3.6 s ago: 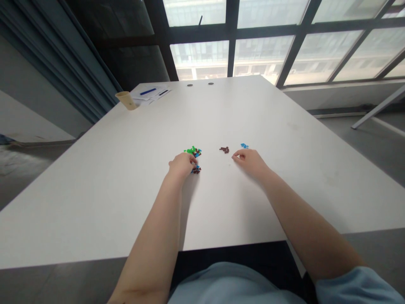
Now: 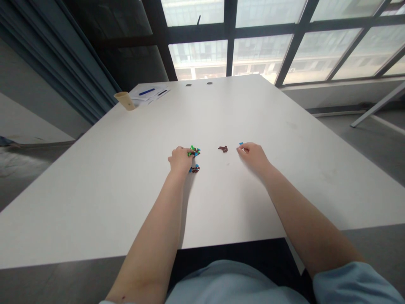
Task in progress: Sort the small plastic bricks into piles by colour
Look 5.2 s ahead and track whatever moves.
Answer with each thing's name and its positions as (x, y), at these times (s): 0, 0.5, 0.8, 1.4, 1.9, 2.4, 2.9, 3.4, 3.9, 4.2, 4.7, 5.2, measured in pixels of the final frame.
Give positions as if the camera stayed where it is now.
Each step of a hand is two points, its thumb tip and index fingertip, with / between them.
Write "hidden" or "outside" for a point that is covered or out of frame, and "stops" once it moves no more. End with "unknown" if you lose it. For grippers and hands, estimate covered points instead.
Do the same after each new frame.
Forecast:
small green brick: hidden hidden hidden hidden (211, 149) (219, 160) (224, 159) (252, 154) (250, 157) stops
left hand: (193, 155)/(194, 153) (196, 153)/(197, 149) (196, 154)/(199, 155) (197, 154)/(200, 154) (212, 149)/(213, 148) (217, 161)/(223, 160) (224, 160)/(228, 164) (202, 141)/(206, 145) (182, 141)/(184, 141) (191, 158)/(194, 155) (193, 153)/(197, 152) (213, 151)/(213, 140)
right hand: (239, 148)/(238, 152) (238, 149)/(238, 153) (238, 149)/(238, 153) (242, 145)/(241, 149) (243, 145)/(242, 149) (241, 146)/(240, 149) (225, 163)/(220, 161) (255, 155)/(252, 152) (257, 143)/(257, 146) (249, 147)/(261, 153) (247, 147)/(256, 155) (244, 148)/(256, 155)

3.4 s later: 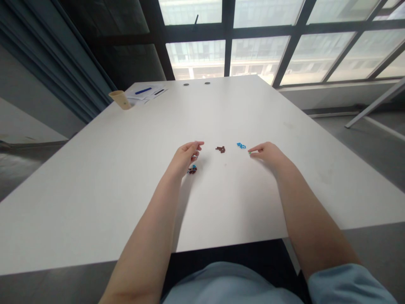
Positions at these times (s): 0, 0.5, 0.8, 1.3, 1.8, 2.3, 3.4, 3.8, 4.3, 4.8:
small brown brick: hidden hidden hidden hidden (212, 150) (215, 152) (232, 149) (226, 151) stops
left hand: (199, 141)/(203, 145) (179, 141)/(181, 141) (188, 158)/(192, 155) (191, 154)/(194, 152) (211, 151)/(211, 140) (213, 155)/(215, 142) (175, 150)/(174, 145) (179, 156)/(183, 151) (171, 159)/(176, 154) (180, 164)/(180, 162)
right hand: (252, 155)/(250, 152) (255, 143)/(255, 146) (247, 147)/(258, 153) (245, 147)/(254, 155) (242, 148)/(253, 155) (241, 146)/(248, 155) (234, 150)/(234, 151) (228, 151)/(228, 152) (232, 150)/(227, 151) (235, 151)/(232, 152)

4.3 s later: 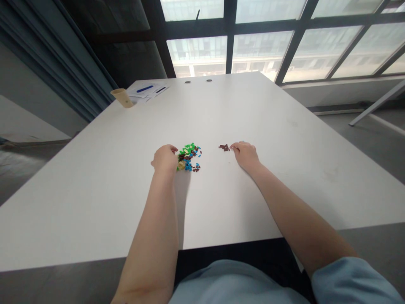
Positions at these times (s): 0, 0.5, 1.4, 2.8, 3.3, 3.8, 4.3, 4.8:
small red brick: hidden hidden (200, 148) (224, 157) (248, 138) (271, 156) hidden hidden
left hand: (174, 157)/(179, 152) (183, 162)/(183, 160) (199, 151)/(200, 150) (224, 158)/(225, 152) (222, 154)/(221, 151) (204, 145)/(203, 146) (182, 155)/(185, 155) (190, 153)/(188, 153)
right hand: (235, 148)/(230, 149) (238, 149)/(236, 151) (243, 145)/(241, 147) (228, 159)/(225, 153) (249, 141)/(247, 140) (272, 158)/(271, 157) (253, 148)/(263, 156) (245, 156)/(254, 162)

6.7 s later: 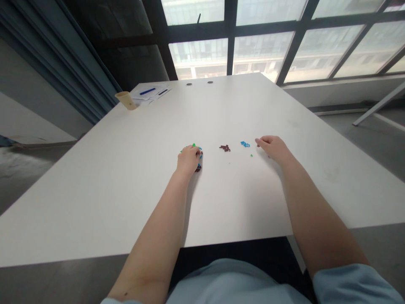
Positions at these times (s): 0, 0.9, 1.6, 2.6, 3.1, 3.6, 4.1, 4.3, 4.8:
small cream brick: hidden (218, 152) (226, 156) (261, 144) stops
left hand: (198, 154)/(201, 155) (217, 153)/(218, 153) (227, 154)/(229, 158) (202, 143)/(204, 143) (200, 156)/(201, 156) (200, 157)/(204, 158) (224, 151)/(223, 148) (225, 150)/(221, 147) (230, 155)/(225, 146)
right hand: (256, 141)/(259, 149) (254, 142)/(257, 150) (229, 157)/(225, 158) (269, 135)/(266, 133) (235, 173)/(240, 179) (234, 174)/(239, 179) (233, 165)/(238, 172) (234, 161)/(236, 168) (235, 154)/(234, 152)

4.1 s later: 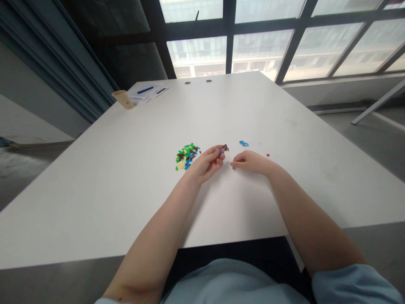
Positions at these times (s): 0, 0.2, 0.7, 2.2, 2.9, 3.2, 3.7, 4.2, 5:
small brown brick: hidden hidden hidden hidden hidden (218, 148) (223, 151) (225, 154) (230, 148)
left hand: (222, 150)/(221, 148) (223, 149)/(219, 147) (228, 154)/(223, 146) (187, 147)/(188, 146) (195, 152)/(196, 153) (218, 150)/(219, 150) (221, 153)/(223, 151) (223, 155)/(224, 154) (196, 141)/(196, 141)
right hand: (231, 164)/(236, 171) (232, 161)/(234, 167) (233, 153)/(232, 151) (239, 150)/(246, 157) (228, 162)/(235, 167) (229, 157)/(235, 163) (230, 155)/(234, 162) (227, 156)/(225, 154) (231, 148)/(232, 149)

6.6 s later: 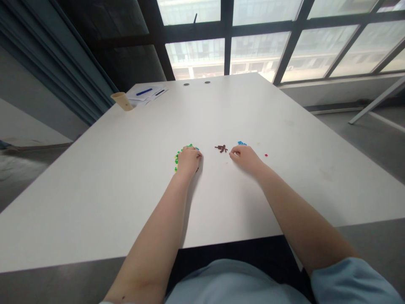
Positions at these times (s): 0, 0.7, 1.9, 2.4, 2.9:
small brown brick: hidden (218, 150) (222, 154) (231, 149) (230, 147)
left hand: (199, 157)/(202, 158) (216, 151)/(219, 147) (220, 154)/(220, 153) (194, 143)/(195, 143) (189, 146)/(192, 143)
right hand: (232, 154)/(231, 158) (232, 154)/(231, 158) (226, 154)/(225, 154) (232, 150)/(232, 151) (231, 149)/(229, 149)

